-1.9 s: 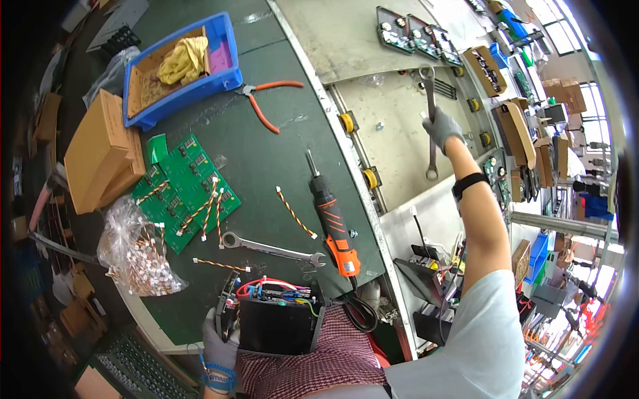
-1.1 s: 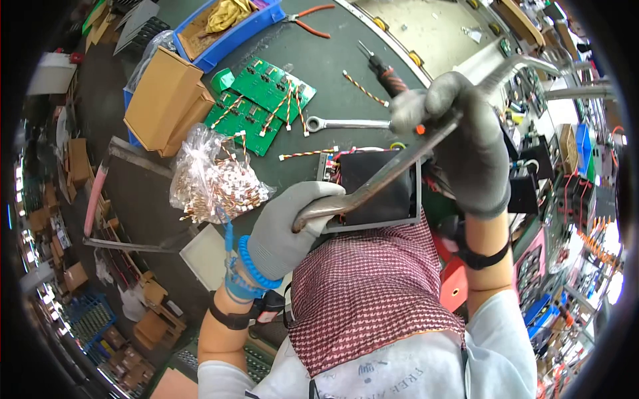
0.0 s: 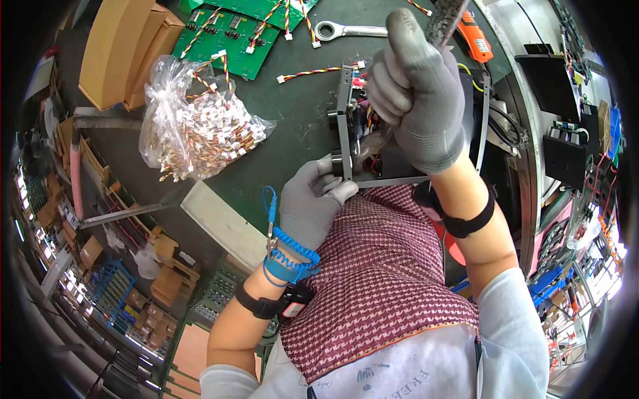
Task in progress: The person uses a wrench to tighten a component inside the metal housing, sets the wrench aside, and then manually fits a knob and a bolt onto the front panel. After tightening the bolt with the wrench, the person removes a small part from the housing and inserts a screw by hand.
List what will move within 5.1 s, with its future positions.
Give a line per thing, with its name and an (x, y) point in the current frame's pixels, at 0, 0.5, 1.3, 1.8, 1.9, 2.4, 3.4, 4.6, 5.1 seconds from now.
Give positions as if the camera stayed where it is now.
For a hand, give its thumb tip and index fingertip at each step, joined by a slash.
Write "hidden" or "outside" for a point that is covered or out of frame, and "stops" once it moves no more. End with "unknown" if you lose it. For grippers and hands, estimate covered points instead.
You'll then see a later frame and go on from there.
long offset ring wrench: (419, 75) (448, 195) (416, 50) (416, 65) (431, 132) (479, 94) (436, 245) (408, 51) (395, 47)
black metal welder housing: (409, 130) (410, 119) (410, 121) (400, 114) (403, 112) (405, 117) (409, 111) (409, 119) (394, 116)
left hand: (353, 185)/(339, 161) (349, 185)/(341, 160) (334, 166)/(330, 133) (334, 164)/(329, 133) (333, 164)/(328, 133) (332, 159)/(323, 132) (333, 157)/(330, 144) stops
right hand: (396, 19)/(411, 69) (429, 133)/(425, 177) outside/(429, 47) (402, 17)/(426, 85) (401, 79)/(417, 153) (479, 26)/(492, 100) (370, 197)/(397, 212) outside/(406, 22) outside/(395, 15)

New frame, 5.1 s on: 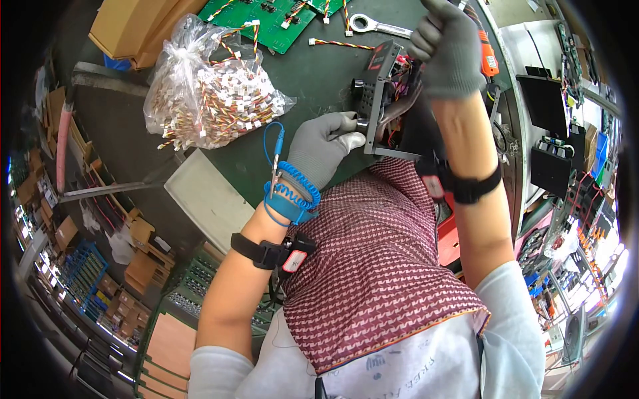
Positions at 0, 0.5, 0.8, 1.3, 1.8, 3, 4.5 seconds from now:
long offset ring wrench: (439, 50) (459, 235) (523, 125) (456, 74) (444, 47) outside outside
left hand: (361, 139)/(357, 126) (359, 138)/(357, 125) (359, 139)/(357, 127) (356, 139)/(354, 123) (360, 138)/(358, 123) (352, 135)/(351, 124) (347, 136)/(351, 123)
right hand: outside/(447, 25) (415, 214)/(433, 215) (517, 84)/(509, 112) (442, 20)/(433, 37) outside/(451, 24) outside (392, 141)/(380, 135)

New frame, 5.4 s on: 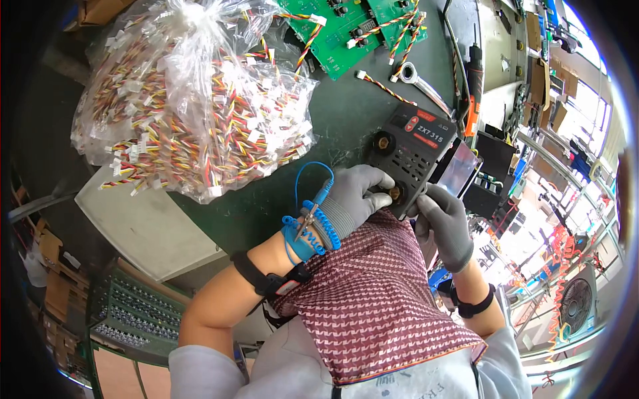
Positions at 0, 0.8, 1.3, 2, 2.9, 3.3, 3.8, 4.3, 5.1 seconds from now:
black metal welder housing: (424, 160) (433, 164) (435, 164) (433, 162) (430, 161) (432, 164) (438, 169) (451, 182) (444, 182)
right hand: (423, 200)/(409, 194) (420, 203)/(410, 195) (414, 200)/(408, 191) (419, 200)/(404, 194) (421, 204)/(403, 195) (418, 198)/(405, 194) (420, 196)/(405, 198) (439, 227)/(439, 214) (423, 217)/(424, 190)

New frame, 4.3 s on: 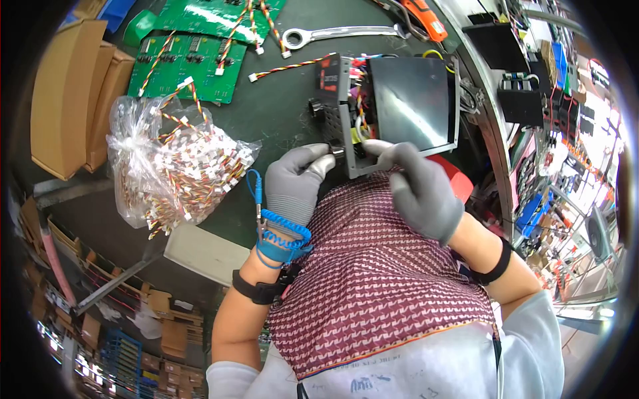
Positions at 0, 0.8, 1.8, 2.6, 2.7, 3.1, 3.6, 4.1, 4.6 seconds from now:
black metal welder housing: (391, 110) (402, 113) (327, 105) (364, 100) (381, 100) (412, 103) (412, 107) stops
left hand: (329, 159)/(325, 147) (327, 162)/(324, 150) (330, 164)/(322, 155) (346, 180)/(326, 153) (353, 174)/(330, 154) (356, 168)/(343, 157) (358, 169)/(344, 157) (352, 168)/(341, 158) (351, 166)/(340, 156)
right hand: (395, 171)/(382, 155) (375, 166)/(359, 136) (362, 168)/(359, 145) (384, 181)/(370, 168) (378, 175)/(364, 161) (385, 173)/(376, 164) (405, 170)/(402, 162) (385, 172)/(377, 168) (373, 168)/(360, 159)

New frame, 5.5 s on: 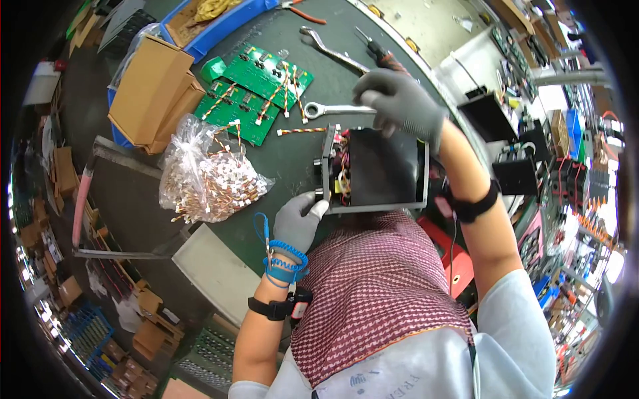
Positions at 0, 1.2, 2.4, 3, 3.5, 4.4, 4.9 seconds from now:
long offset ring wrench: (349, 62) (474, 146) (350, 122) (412, 186) (380, 144) (397, 203) (346, 106)
black metal welder housing: (374, 170) (390, 182) (370, 169) stops
left hand: (326, 203)/(313, 194) (375, 249)/(389, 250) (327, 209)/(315, 194) (328, 209)/(319, 194) stops
right hand: (368, 102)/(359, 102) (519, 99)/(485, 111) (330, 92)/(330, 117) (388, 163)/(380, 195) (358, 125)/(351, 157) (377, 178)/(364, 200) (327, 73)/(328, 100)

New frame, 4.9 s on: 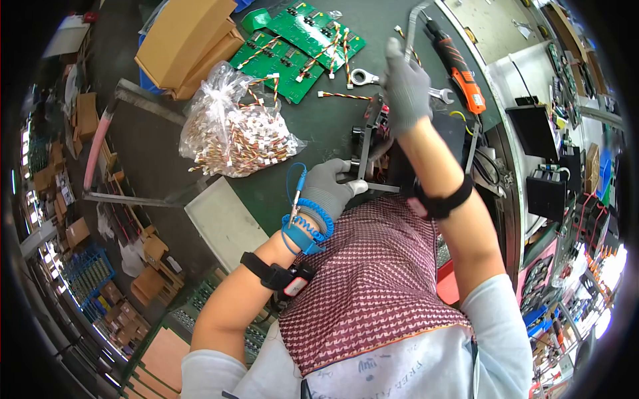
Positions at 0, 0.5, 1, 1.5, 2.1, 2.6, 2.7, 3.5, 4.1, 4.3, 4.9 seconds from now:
long offset ring wrench: (404, 78) (487, 185) (445, 130) (444, 75) (452, 121) (419, 74) (420, 74) (444, 85) (463, 181) (457, 141) (420, 72)
left hand: (364, 188)/(355, 170) (361, 185)/(352, 168) (365, 186)/(356, 168) (365, 187)/(355, 168) (365, 184)/(357, 168) (363, 186)/(351, 170) (365, 187)/(352, 171) (366, 179)/(348, 155) (367, 183)/(353, 163) stops
right hand: (391, 38)/(385, 67) (501, 154)/(473, 185) (428, 96)/(417, 139) (428, 34)/(419, 66) (436, 96)/(424, 129) (412, 46)/(397, 70) (410, 43)/(395, 68) (426, 65)/(417, 77) (465, 144)/(444, 178) (455, 114)/(437, 149) (411, 43)/(400, 70)

